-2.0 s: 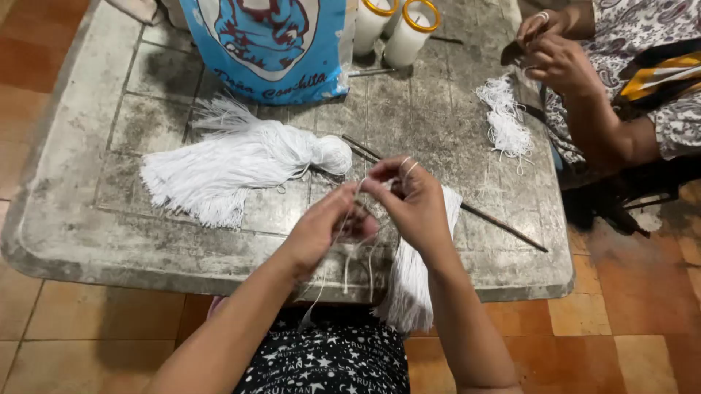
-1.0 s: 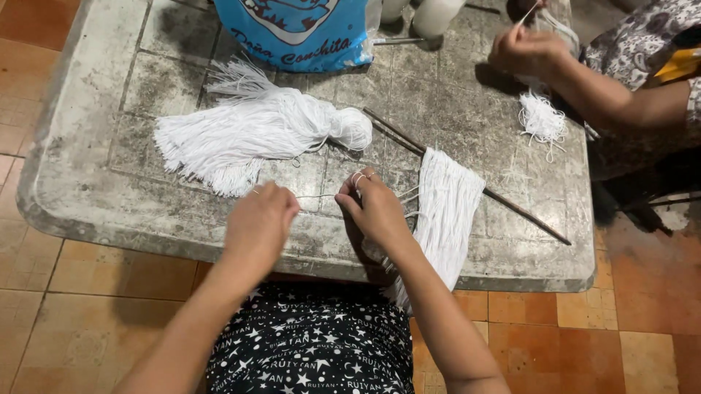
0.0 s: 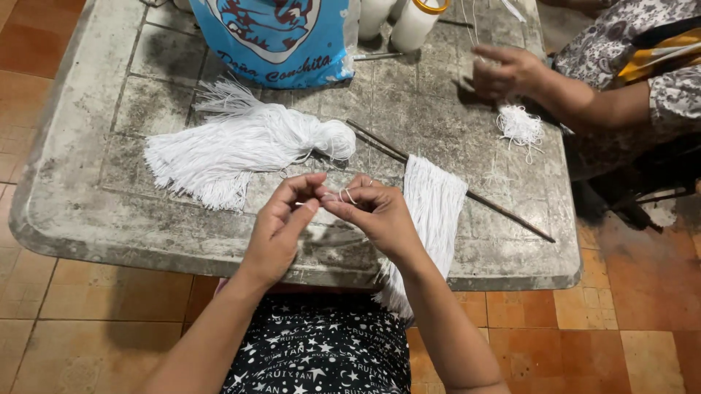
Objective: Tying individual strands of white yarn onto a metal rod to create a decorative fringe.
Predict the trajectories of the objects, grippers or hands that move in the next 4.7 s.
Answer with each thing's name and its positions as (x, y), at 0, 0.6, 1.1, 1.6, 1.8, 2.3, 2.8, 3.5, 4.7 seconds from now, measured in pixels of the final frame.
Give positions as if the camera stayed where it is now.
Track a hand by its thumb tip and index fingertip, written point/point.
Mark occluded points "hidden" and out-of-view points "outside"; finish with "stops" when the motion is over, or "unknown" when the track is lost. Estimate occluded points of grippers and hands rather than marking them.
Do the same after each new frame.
white yarn strands: (334, 198) (363, 179) (351, 192) (359, 224) (348, 220) (343, 221) (360, 186) (354, 211) (376, 204)
left hand: (313, 202)/(323, 177) (294, 183)/(290, 181) (346, 194)/(342, 191) (367, 228)/(359, 229) (362, 215)/(369, 203) (362, 209)/(378, 190) (338, 219)/(342, 205) (366, 210)/(359, 191) (365, 214)/(366, 208)
right hand: (322, 207)/(327, 200) (463, 174)/(456, 165) (343, 198)/(345, 192) (353, 230)/(357, 217) (374, 221)/(373, 211) (361, 211)/(363, 200) (361, 180)/(363, 172) (361, 215)/(364, 202) (373, 204)/(370, 216)

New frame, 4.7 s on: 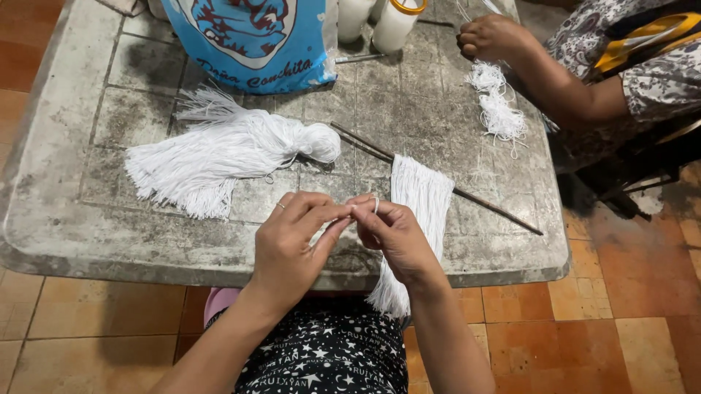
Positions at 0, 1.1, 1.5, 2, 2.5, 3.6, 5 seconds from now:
white yarn strands: (357, 210) (334, 223) (332, 216) (343, 212) (352, 226) (339, 224) (343, 219)
left hand: (345, 221)/(345, 214) (322, 208)/(314, 192) (309, 203)/(303, 189) (337, 212)/(339, 191) (339, 218)/(337, 212) (336, 220)/(334, 221) (333, 223)/(333, 226)
right hand: (355, 209)/(352, 222) (341, 225)/(343, 225) (342, 216)/(338, 217) (334, 221)/(338, 215) (385, 185)/(337, 170) (342, 216)/(340, 210) (350, 209)/(347, 216)

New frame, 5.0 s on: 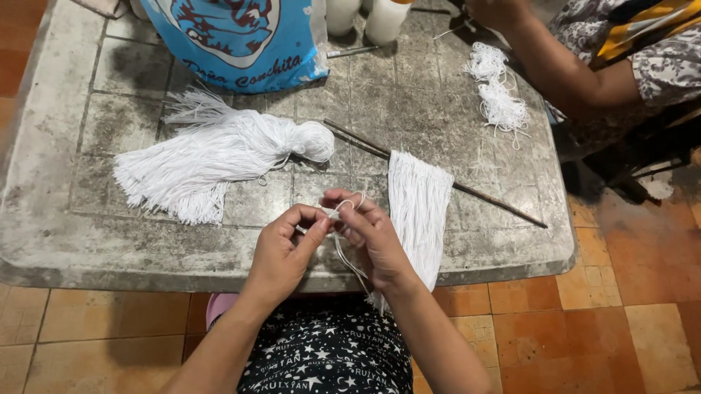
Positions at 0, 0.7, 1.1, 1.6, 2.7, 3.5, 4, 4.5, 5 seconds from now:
white yarn strands: (336, 219) (325, 220) (331, 222) (335, 224) (328, 157) (340, 254) (345, 200) (281, 220) (274, 220)
knotted bundle of white yarn: (221, 153) (221, 153) (221, 153) (221, 153) (205, 155) stops
left hand: (326, 223)/(327, 226) (326, 236)/(323, 224) (325, 233)/(329, 224) (327, 229)/(321, 212) (286, 148)/(288, 149) (284, 160)/(314, 144) (255, 232)/(268, 206) (263, 234)/(256, 228) (258, 224)/(249, 225)
right hand: (342, 209)/(341, 216) (341, 202)/(329, 217) (338, 199)/(332, 214) (365, 197)/(325, 175) (312, 157)/(326, 147) (344, 238)/(350, 227) (410, 169)/(419, 159) (278, 230)/(283, 213) (272, 231)/(276, 214)

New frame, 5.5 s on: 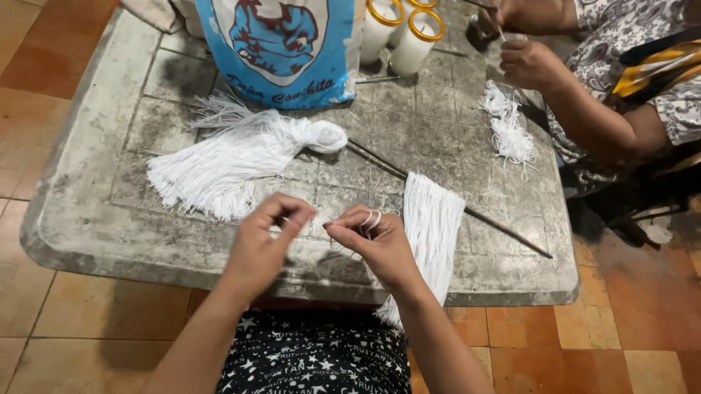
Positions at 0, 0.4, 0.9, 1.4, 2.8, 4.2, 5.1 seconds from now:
white yarn strands: (345, 223) (364, 228) (346, 230) (334, 224) (360, 250) (379, 244) (379, 244)
left hand: (311, 217)/(317, 214) (348, 239)/(362, 247) (336, 235)/(328, 248) (334, 251)/(345, 252) (361, 245)/(366, 240) (363, 240)/(367, 235) (355, 243)/(356, 240)
right hand: (327, 233)/(329, 228) (353, 212)/(356, 208) (338, 245)/(339, 220) (331, 225)/(334, 218) (371, 245)/(372, 242) (368, 235)/(379, 219) (363, 233)/(367, 217)

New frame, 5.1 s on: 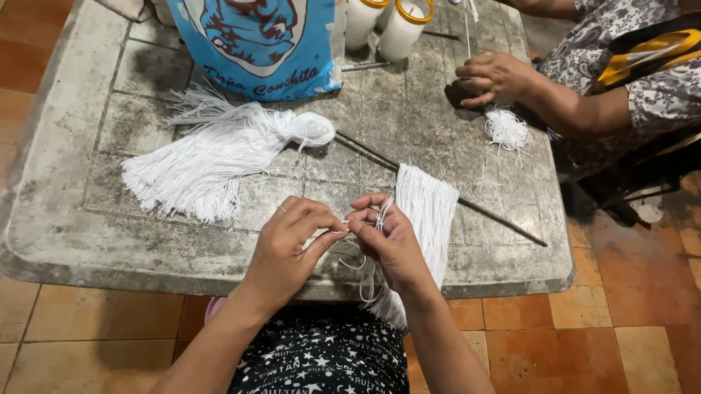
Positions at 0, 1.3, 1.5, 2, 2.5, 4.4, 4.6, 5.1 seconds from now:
white yarn strands: (367, 232) (357, 226) (358, 227) (345, 231) (359, 216) (371, 266) (393, 200) (333, 215)
left hand: (342, 232)/(343, 228) (307, 211)/(309, 199) (331, 224)/(334, 202) (327, 210)/(333, 198) (287, 380)/(349, 375) (319, 169)/(344, 154) (339, 216)/(359, 191) (257, 229)/(259, 220)
right hand: (350, 222)/(355, 205) (349, 223)/(350, 216) (352, 219)/(337, 203) (317, 224)/(323, 242) (376, 159)/(370, 168) (366, 230)/(376, 224) (390, 184)/(395, 163) (376, 204)/(381, 197)

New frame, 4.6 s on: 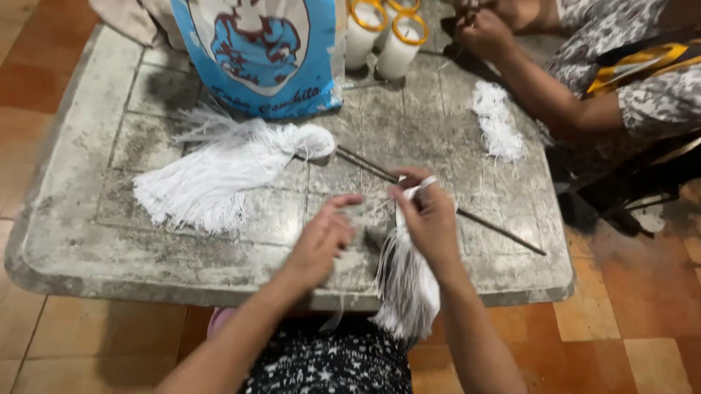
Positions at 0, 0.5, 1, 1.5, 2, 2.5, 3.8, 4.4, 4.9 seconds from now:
white yarn strands: (394, 208) (337, 224) (299, 234) (295, 243) (368, 216) (344, 229) (367, 242) (361, 239) (353, 243)
left hand: (344, 224)/(362, 200) (265, 239)/(267, 230) (268, 240)/(264, 240) (282, 252)/(276, 250) (299, 237)/(316, 241) (320, 245)/(326, 240) (358, 240)/(352, 237) (353, 235)/(355, 234) (331, 222)/(320, 218)
right hand: (391, 194)/(395, 173) (378, 213)/(383, 206) (303, 244)/(309, 231) (286, 261)/(287, 240) (424, 198)/(430, 213) (325, 241)/(330, 234) (357, 236)/(361, 234) (363, 231)/(357, 237) (356, 243)/(350, 242)

